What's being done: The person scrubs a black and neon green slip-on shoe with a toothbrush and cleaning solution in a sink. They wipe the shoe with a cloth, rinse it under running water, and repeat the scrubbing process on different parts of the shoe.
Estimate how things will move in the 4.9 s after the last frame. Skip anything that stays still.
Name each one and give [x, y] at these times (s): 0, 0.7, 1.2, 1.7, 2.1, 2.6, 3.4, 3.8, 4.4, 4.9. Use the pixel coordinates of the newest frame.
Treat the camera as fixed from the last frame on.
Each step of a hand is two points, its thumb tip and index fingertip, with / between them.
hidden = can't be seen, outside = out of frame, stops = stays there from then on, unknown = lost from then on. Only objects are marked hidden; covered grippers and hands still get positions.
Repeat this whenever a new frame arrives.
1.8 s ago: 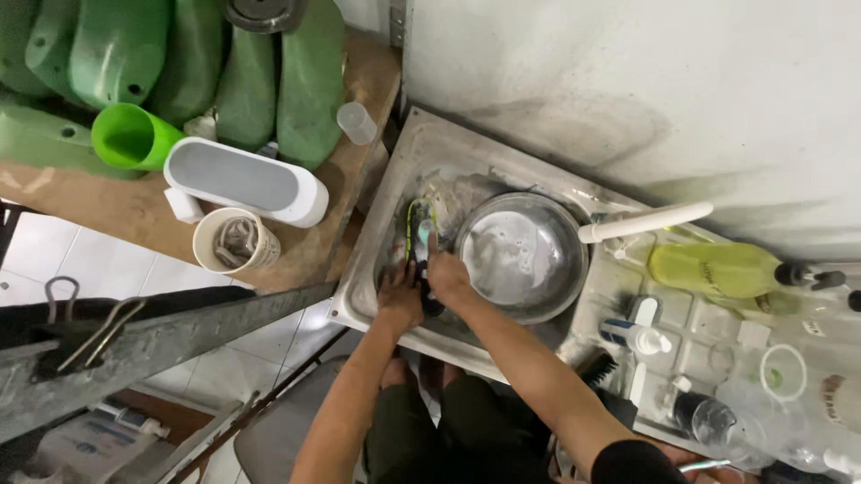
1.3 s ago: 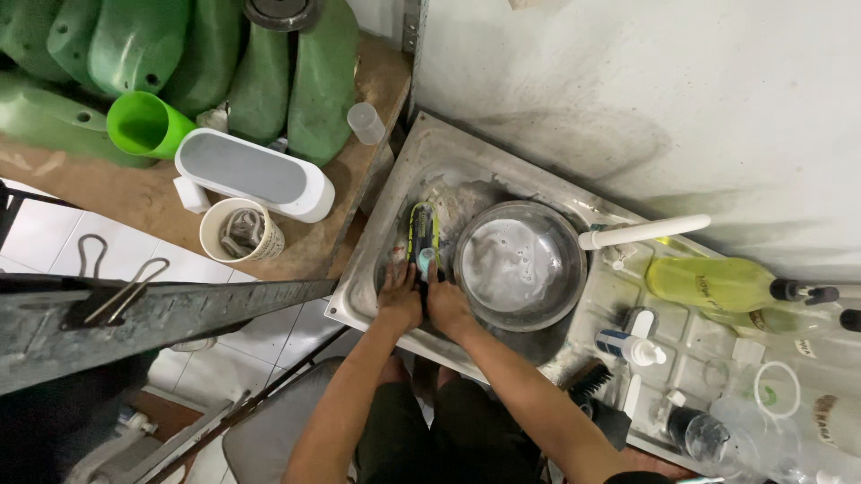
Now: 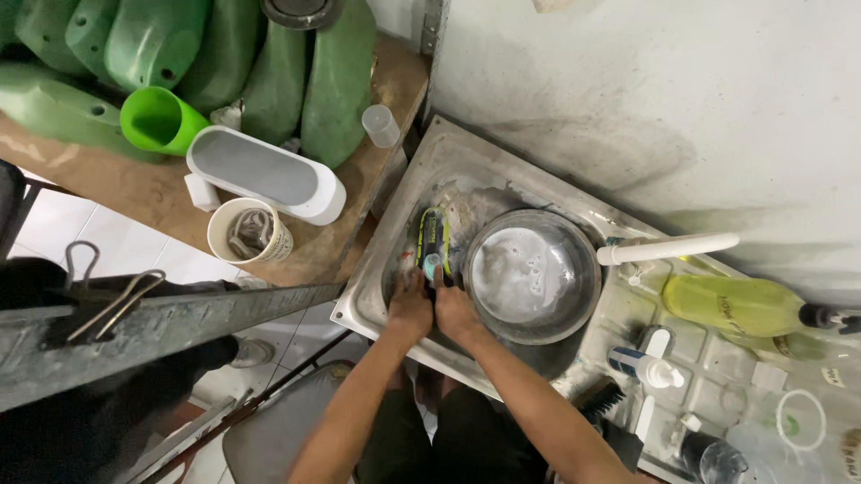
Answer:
teal scrubbing brush: [435, 273] [434, 279] [432, 232] [433, 264] [434, 276] [431, 230] [428, 251] [429, 273] [424, 248] [428, 257]
right hand: [445, 311]/[439, 289] [444, 302]/[441, 287] [438, 261]/[433, 242] [447, 291]/[443, 264] [443, 295]/[440, 274] [443, 260]/[436, 238] [441, 285]/[440, 286] [443, 301]/[440, 288] [443, 277]/[436, 254] [444, 278]/[438, 260]

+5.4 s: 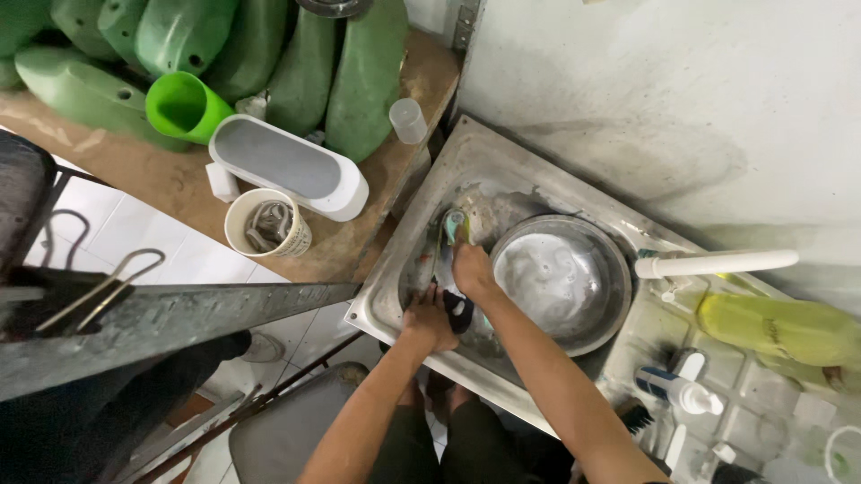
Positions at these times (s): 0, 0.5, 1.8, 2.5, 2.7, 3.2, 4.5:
black and neon green insole: [449, 269] [448, 266] [443, 257] [449, 280] [452, 277] [438, 256] [441, 260]
teal scrubbing brush: [456, 231] [522, 274] [442, 256] [533, 316] [537, 316] [534, 301] [440, 264]
left hand: [452, 345]/[435, 300] [452, 342]/[438, 309] [457, 345]/[440, 297] [470, 254]/[481, 241] [457, 244]/[451, 240] [444, 299]/[417, 257] [468, 344]/[441, 320]
right hand: [457, 246]/[450, 240] [518, 302]/[520, 280] [452, 279]/[445, 258] [532, 331]/[535, 311] [538, 331]/[542, 309] [523, 319]/[537, 299] [448, 285]/[442, 260]

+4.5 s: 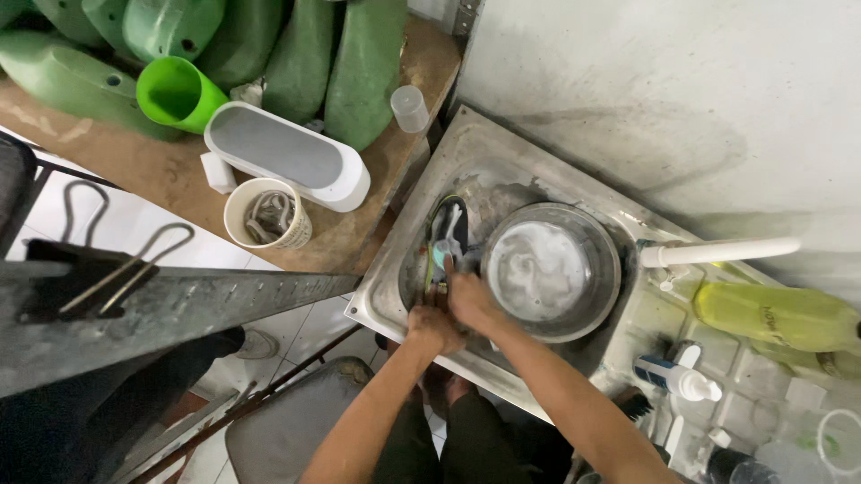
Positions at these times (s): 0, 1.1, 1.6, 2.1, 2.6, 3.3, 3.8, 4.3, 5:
teal scrubbing brush: [444, 259] [456, 205] [454, 265] [458, 223] [438, 263] [443, 255] [462, 215] [454, 256] [442, 245]
left hand: [472, 340]/[445, 316] [472, 339]/[450, 297] [479, 345]/[453, 302] [468, 336]/[445, 299] [475, 343]/[451, 309] [476, 343]/[450, 304] stops
right hand: [452, 281]/[445, 256] [459, 241]/[459, 215] [458, 287]/[460, 262] [460, 258]/[464, 236] [456, 252]/[458, 228] [452, 264]/[447, 283] [460, 253]/[470, 225] [463, 288]/[464, 263] [448, 271]/[447, 250]

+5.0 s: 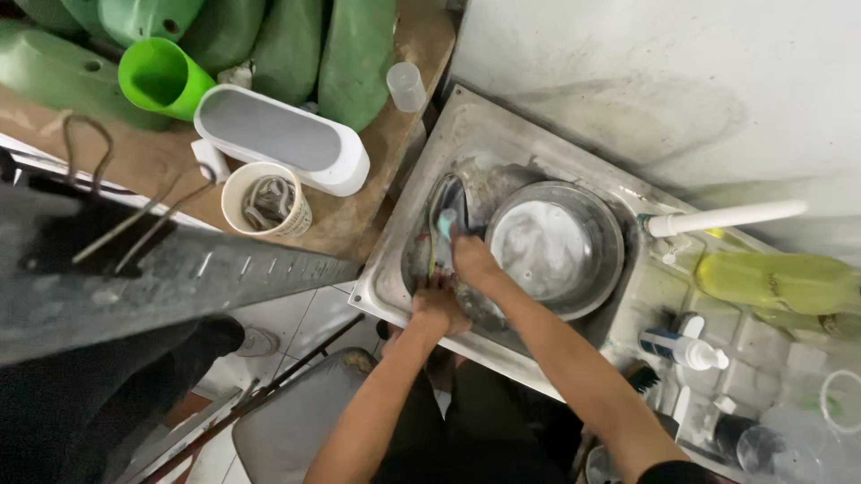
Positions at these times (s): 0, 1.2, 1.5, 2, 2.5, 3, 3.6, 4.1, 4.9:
teal scrubbing brush: [449, 229] [461, 219] [463, 245] [472, 197] [459, 208] [445, 232] [454, 261] [450, 216] [466, 207]
right hand: [456, 254]/[454, 234] [471, 241]/[470, 219] [472, 264]/[472, 240] [473, 232]/[480, 204] [461, 244]/[461, 226] [453, 254]/[455, 255] [460, 261]/[459, 276] [464, 250]/[460, 238] [465, 232]/[471, 204]

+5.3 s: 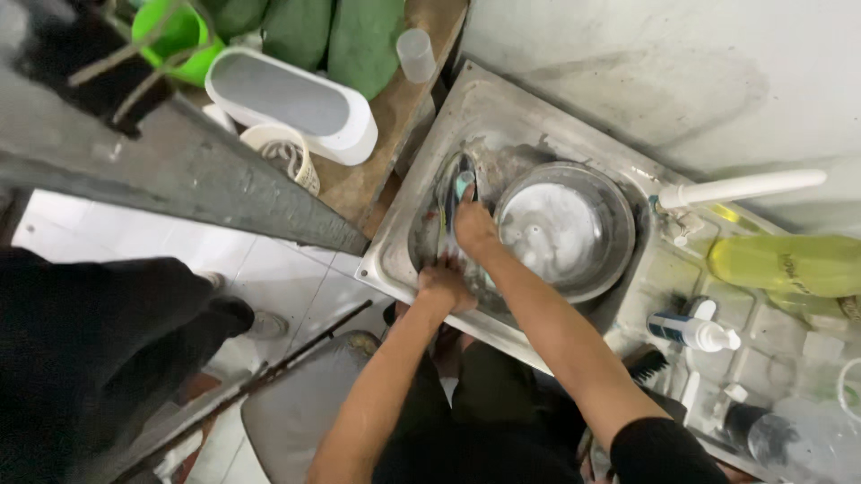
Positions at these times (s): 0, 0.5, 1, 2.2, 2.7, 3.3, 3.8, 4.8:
black and neon green insole: [451, 214] [454, 209] [459, 207] [463, 225] [469, 214] [522, 198] [498, 159] [528, 244]
teal scrubbing brush: [463, 188] [532, 245] [536, 265] [608, 268] stops
dark gray cloth: [663, 411] [663, 411] [663, 411] [663, 411] [637, 441] [678, 383] [513, 220] [611, 227]
left hand: [486, 315]/[463, 272] [464, 283]/[460, 274] [476, 281]/[440, 220] [478, 263]/[463, 213] [483, 240]/[468, 196] [528, 222]/[531, 167] [473, 150]/[481, 103] [466, 180]/[547, 181]
right hand: [467, 228]/[473, 197] [524, 269]/[534, 251] [533, 278]/[527, 273] [608, 439]/[627, 439] [635, 457]/[652, 462] [740, 370]/[745, 355] [506, 267]/[512, 235] [585, 204]/[601, 246]

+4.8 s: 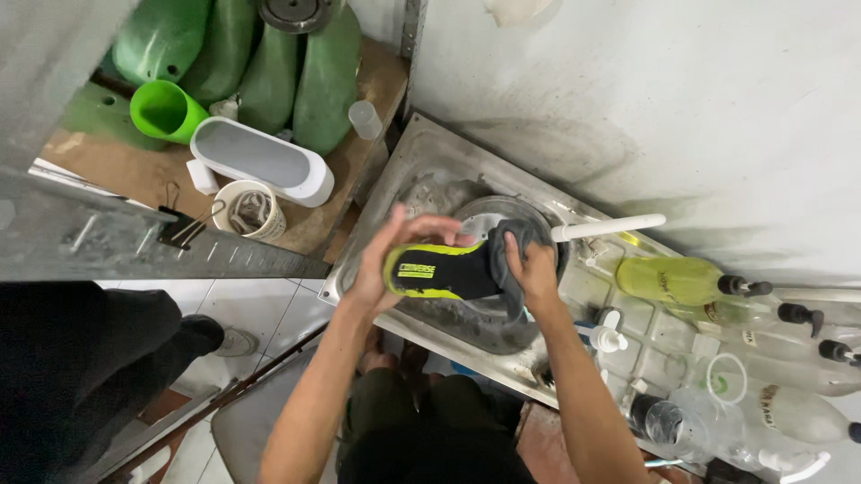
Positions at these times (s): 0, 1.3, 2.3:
black and neon green insole: [447, 272] [441, 280] [422, 205]
teal scrubbing brush: [498, 289] [498, 289] [494, 252]
dark gray cloth: [515, 255] [508, 217] hidden
left hand: [399, 226]/[462, 224] [430, 283]/[445, 271] [396, 211]/[436, 216]
right hand: [504, 235]/[518, 267] [513, 185]/[533, 189] [490, 297]/[496, 269]

